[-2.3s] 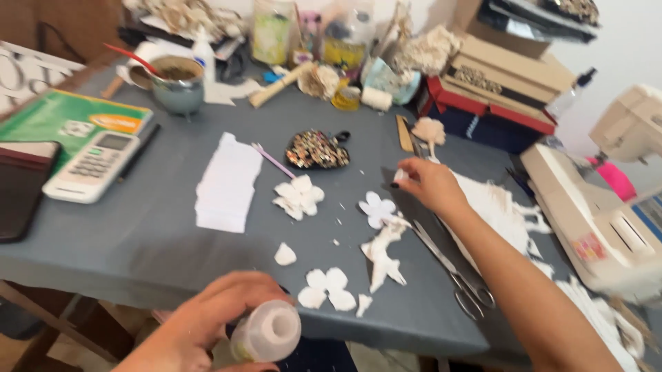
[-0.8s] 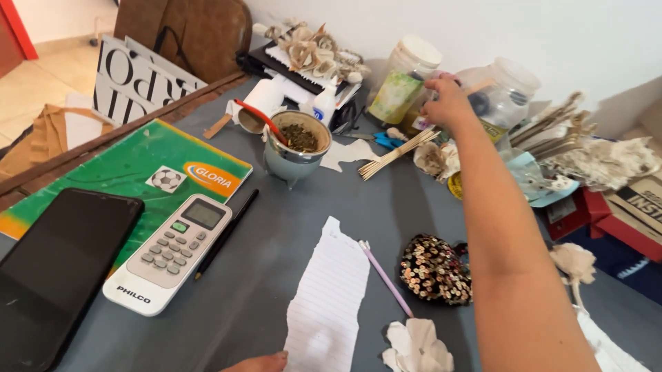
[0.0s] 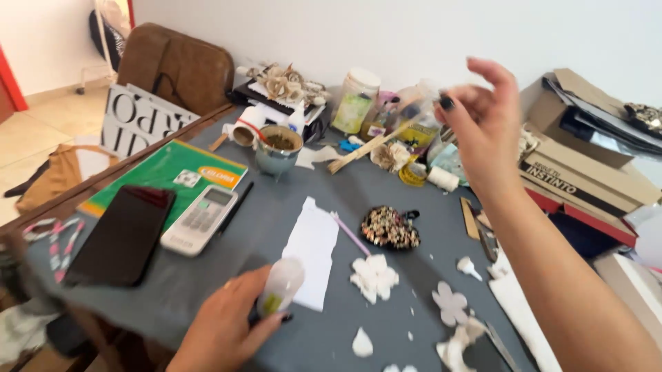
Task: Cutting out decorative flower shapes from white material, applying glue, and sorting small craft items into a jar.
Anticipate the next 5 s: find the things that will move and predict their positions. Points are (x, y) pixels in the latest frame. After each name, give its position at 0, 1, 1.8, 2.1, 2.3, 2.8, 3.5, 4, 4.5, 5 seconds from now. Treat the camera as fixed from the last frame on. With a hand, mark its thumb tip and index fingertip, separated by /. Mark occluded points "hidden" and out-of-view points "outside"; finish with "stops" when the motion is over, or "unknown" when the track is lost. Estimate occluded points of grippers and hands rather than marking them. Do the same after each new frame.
clear plastic glue bottle: (279, 288) outside outside outside outside outside outside outside (235, 287) (239, 263)
single wooden stick: (405, 124) outside outside outside outside outside outside outside (238, 253) (247, 221)
left hand: (280, 315)/(275, 270) outside outside/(376, 358) (315, 366)/(328, 340) outside/(321, 341) outside outside outside/(307, 357) (229, 320)/(216, 267) (236, 304)/(228, 249)
right hand: (445, 98)/(467, 67) outside outside outside outside outside outside outside (392, 192)/(387, 193) (354, 160)/(340, 157)

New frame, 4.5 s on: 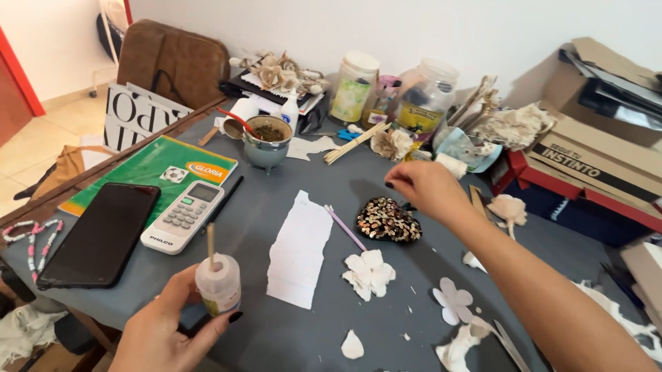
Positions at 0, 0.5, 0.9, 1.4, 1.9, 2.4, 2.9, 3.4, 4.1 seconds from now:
clear plastic glue bottle: (218, 285) (222, 263) (223, 268) stops
single wooden stick: (211, 251) (221, 217) (222, 224) (225, 227) (228, 232) stops
bundle of wooden skewers: (355, 143) (354, 141) (367, 121) (478, 95) (499, 195) (529, 194) (366, 121) (426, 182) (413, 293)
left hand: (221, 318)/(207, 264) (229, 302)/(219, 245) (232, 306)/(229, 259) (231, 309)/(217, 256) (199, 312)/(182, 272) (450, 278)/(439, 195) (360, 188)/(361, 170) (388, 234)/(393, 226) (378, 266)/(388, 250)
right hand: (393, 182)/(388, 183) (357, 150)/(342, 147) (365, 121)/(361, 125) (495, 86)/(498, 72) (500, 194)/(500, 190) (527, 206)/(538, 182) (406, 143)/(399, 140) (446, 244)/(432, 211) (471, 349)/(474, 325)

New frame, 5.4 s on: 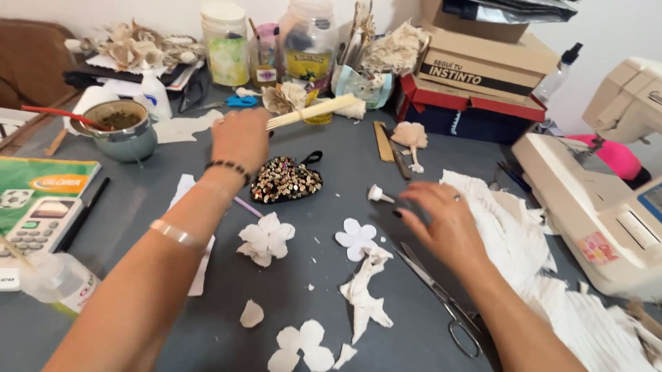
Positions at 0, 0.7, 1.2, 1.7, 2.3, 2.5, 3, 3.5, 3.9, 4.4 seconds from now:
bundle of wooden skewers: (305, 113) (282, 126) (282, 126) (282, 126) (282, 126) (282, 126) (282, 126) (282, 126) hidden hidden
large white cloth: (522, 258) (506, 225) stops
large clear plastic jar: (308, 43) (308, 43) (308, 43) (308, 43) (313, 46) (311, 33) (400, 20) outside outside outside
navy blue thread spool: hidden hidden hidden hidden hidden hidden (421, 31) (353, 261) outside outside
left hand: (263, 134)/(266, 131) (346, 154)/(354, 128) (304, 222)/(303, 219) (310, 219)/(292, 244) (300, 237)/(289, 257) (307, 230)/(285, 249) (261, 206)/(245, 153) outside outside outside
right hand: (399, 214)/(399, 198) (403, 204)/(397, 188) (378, 92)/(377, 72) (345, 44)/(344, 29) (310, 47)/(319, 31) (314, 30)/(326, 11) (492, 33)/outside outside outside outside

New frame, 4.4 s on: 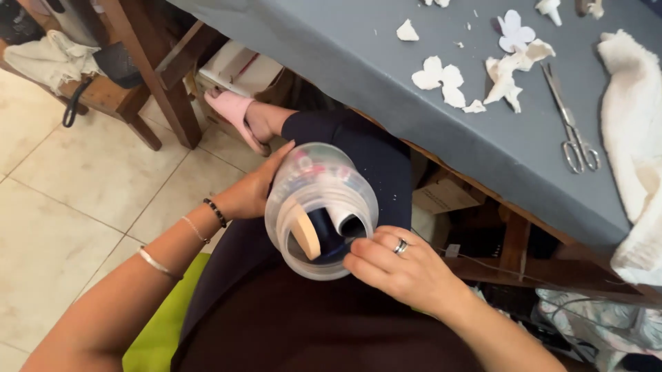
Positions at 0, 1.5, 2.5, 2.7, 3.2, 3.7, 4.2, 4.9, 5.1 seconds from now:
large clear plastic jar: (321, 210) (340, 200) stops
white thread spool: (345, 217) (360, 190) (318, 141) (313, 185) (303, 179) (330, 193) (303, 190) stops
navy blue thread spool: (325, 234) (346, 202) (351, 184) (352, 189) (356, 206) (360, 227) (327, 188) (332, 197) (332, 197)
tan oval pad: (304, 231) (334, 219) (342, 199) (342, 199) (342, 199) (342, 199) (337, 213) (330, 234) (327, 235)
left hand: (297, 212)/(291, 140) (311, 181)/(315, 175) (264, 171)/(265, 155) (274, 197)/(274, 184) (311, 235)/(302, 223) (308, 245)/(362, 215) (259, 175)/(310, 230) (329, 231)/(333, 229) (325, 239)/(324, 239)
right hand: (358, 246)/(351, 258) (368, 217)/(367, 219) (369, 223)/(343, 203) (323, 212)/(345, 205) (326, 217)/(339, 206) (347, 268)/(347, 237) (343, 217)/(331, 216) (374, 231)/(357, 226) (340, 209)/(336, 209)

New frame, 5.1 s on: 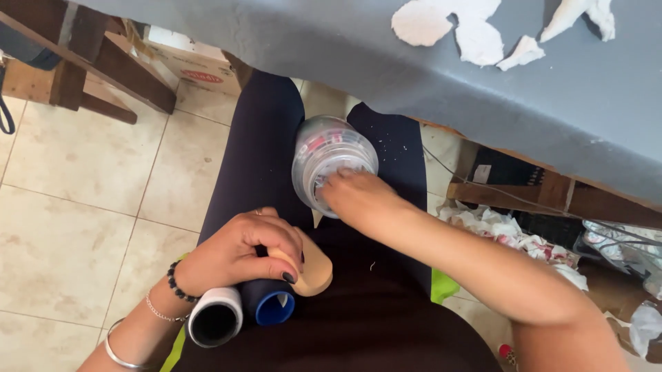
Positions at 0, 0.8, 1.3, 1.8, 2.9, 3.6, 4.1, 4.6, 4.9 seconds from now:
tan oval pad: (307, 265) (300, 267) (302, 266) (295, 295) (273, 276) (274, 298) (271, 292) (270, 279) (272, 277)
white ribbon strip: (347, 180) (378, 195) (401, 205) (304, 261) (312, 270) (327, 298) (324, 290) (313, 275) (318, 273)
left hand: (301, 281)/(302, 276) (298, 249)/(312, 219) (301, 263)/(300, 160) (303, 286)/(328, 234) (304, 303)/(324, 272) (307, 325)/(323, 301) (304, 319)/(323, 291) (297, 306)/(315, 279) (300, 303)/(319, 277)
right hand: (333, 193)/(328, 193) (336, 189)/(332, 187) (418, 229)/(419, 189) (320, 280)/(292, 252) (365, 276)/(342, 262) (351, 205)/(330, 182) (325, 195)/(337, 198) (363, 223)/(341, 205) (350, 190)/(336, 176)

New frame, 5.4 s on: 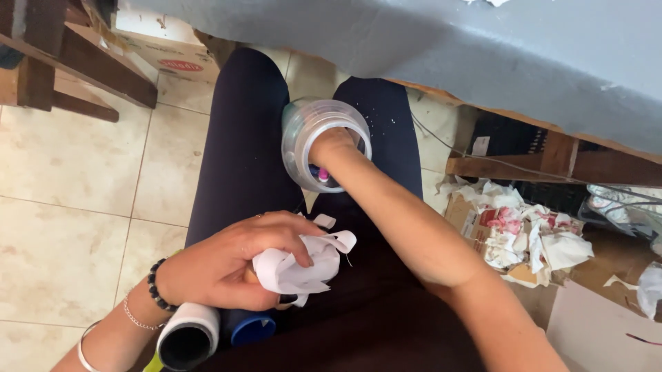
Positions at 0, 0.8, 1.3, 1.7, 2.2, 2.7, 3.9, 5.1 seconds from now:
tan oval pad: (252, 276) (257, 267) (252, 262) (246, 259) (265, 247) (262, 242) (254, 241) hidden
white ribbon strip: (300, 265) (306, 258) (302, 253) (296, 250) (312, 243) (309, 234) (300, 234) (307, 218)
left hand: (283, 298)/(305, 270) (287, 292)/(307, 262) (283, 286)/(303, 256) (278, 283)/(297, 253) (295, 271)/(314, 245) (291, 262)/(313, 238) (285, 262)/(304, 237) (299, 235)/(318, 204)
right hand: (309, 155)/(318, 152) (342, 187)/(317, 176) (341, 182)/(348, 193) (308, 167)/(320, 172) (424, 155)/(394, 137) (275, 143)/(284, 149) (413, 192)/(397, 164) (348, 242)/(336, 209)

